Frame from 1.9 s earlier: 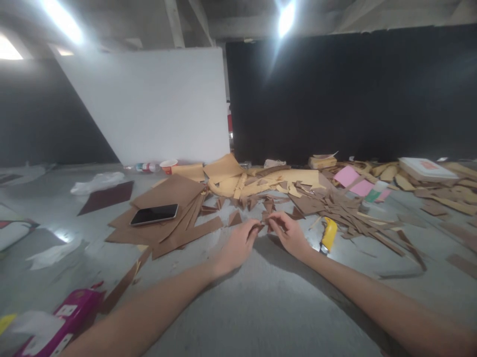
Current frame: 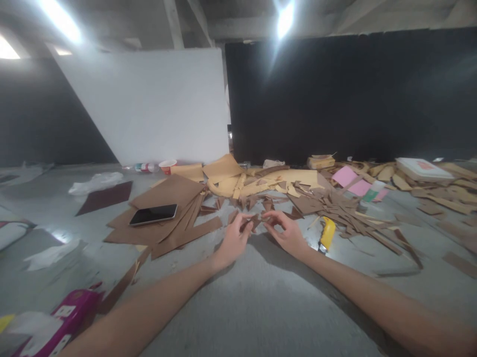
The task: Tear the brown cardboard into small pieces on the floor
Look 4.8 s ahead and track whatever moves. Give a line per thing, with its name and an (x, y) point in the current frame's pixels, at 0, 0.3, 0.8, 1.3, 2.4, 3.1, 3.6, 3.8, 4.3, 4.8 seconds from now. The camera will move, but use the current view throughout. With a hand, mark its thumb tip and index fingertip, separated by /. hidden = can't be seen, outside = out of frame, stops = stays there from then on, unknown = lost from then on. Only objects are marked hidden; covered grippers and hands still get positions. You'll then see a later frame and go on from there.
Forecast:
small folded brown cardboard piece: (253, 221) (255, 223) (256, 225) (256, 225) (260, 227) stops
left hand: (253, 222)/(253, 220) (256, 224)/(255, 222) (257, 226)/(257, 224) (257, 227)/(258, 223) (259, 232)/(262, 230) stops
right hand: (266, 224)/(264, 218) (264, 226)/(262, 224) (266, 227)/(262, 229) (265, 227)/(262, 228) (264, 226)/(267, 228) (266, 224)/(268, 233) (268, 223)/(268, 229) (266, 224)/(267, 232) (266, 224)/(267, 228) (266, 227)/(266, 233)

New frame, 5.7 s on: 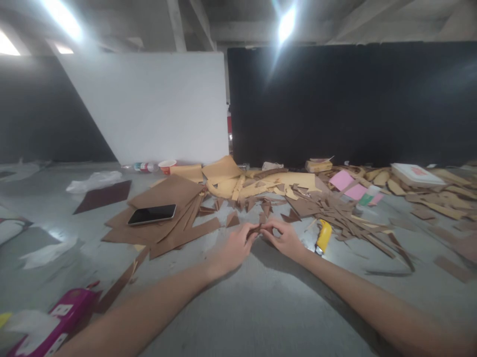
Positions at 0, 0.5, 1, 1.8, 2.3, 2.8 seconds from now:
small folded brown cardboard piece: (256, 229) (256, 228) (254, 229) (252, 234) stops
right hand: (263, 230)/(264, 234) (265, 226)/(263, 230) (263, 227)/(266, 234) (292, 174)/(291, 176) (319, 166)/(320, 166) (339, 134)/(350, 136)

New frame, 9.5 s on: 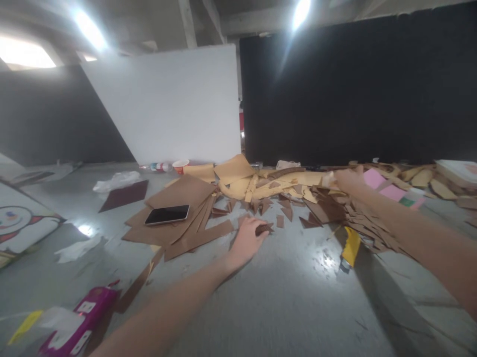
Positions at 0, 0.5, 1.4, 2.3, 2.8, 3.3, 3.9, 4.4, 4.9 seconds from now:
small folded brown cardboard piece: (264, 229) (263, 228) (265, 226) (262, 222) (271, 232) (271, 232) (271, 232) (270, 236) (274, 239)
yellow tissue pack: (332, 179) (370, 159) stops
left hand: (267, 232)/(269, 227) (266, 232)/(268, 225) (272, 228)/(270, 223) (259, 229)/(271, 225) (260, 228)/(269, 218) (253, 221)/(255, 210) (255, 225)/(264, 216) (261, 230)/(271, 226) (269, 240)/(283, 240)
right hand: (337, 177)/(342, 184) (290, 193)/(296, 196) (278, 227)/(274, 226) (289, 217)/(291, 214) (292, 214)/(291, 217) (293, 214)/(291, 209) (285, 218)/(283, 212) (277, 216)/(279, 215) (283, 212)/(286, 220)

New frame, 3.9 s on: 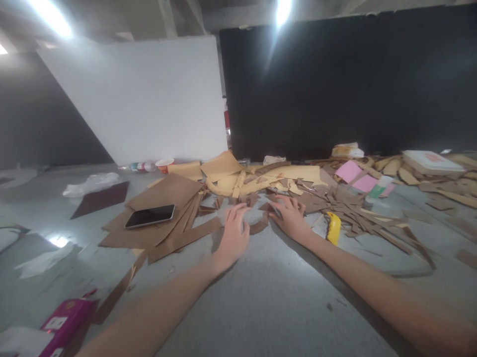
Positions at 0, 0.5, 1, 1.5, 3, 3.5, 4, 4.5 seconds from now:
left hand: (243, 221)/(252, 211) (250, 226)/(259, 221) (257, 234)/(271, 233) (246, 226)/(254, 212) (257, 220)/(256, 227) (259, 223)/(259, 231) (263, 228)/(261, 232) (261, 225)/(258, 235)
right hand: (273, 212)/(271, 206) (265, 210)/(267, 210) (270, 207)/(273, 214) (279, 198)/(285, 209) (260, 233)/(256, 229) (260, 227)/(261, 220) (262, 224)/(261, 220) (263, 221)/(264, 227)

